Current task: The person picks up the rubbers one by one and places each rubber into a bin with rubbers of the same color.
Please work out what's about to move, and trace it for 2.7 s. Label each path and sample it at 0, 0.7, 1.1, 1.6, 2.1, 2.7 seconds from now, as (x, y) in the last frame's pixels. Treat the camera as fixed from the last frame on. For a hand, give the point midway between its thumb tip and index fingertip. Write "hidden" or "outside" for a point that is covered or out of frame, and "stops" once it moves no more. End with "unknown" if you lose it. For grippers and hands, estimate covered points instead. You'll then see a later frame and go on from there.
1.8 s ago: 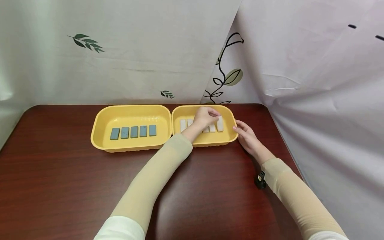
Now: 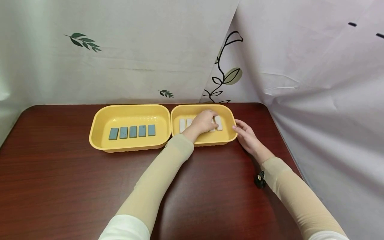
left hand: (217, 120) (217, 123) (217, 123) (218, 123) (220, 116) (215, 112)

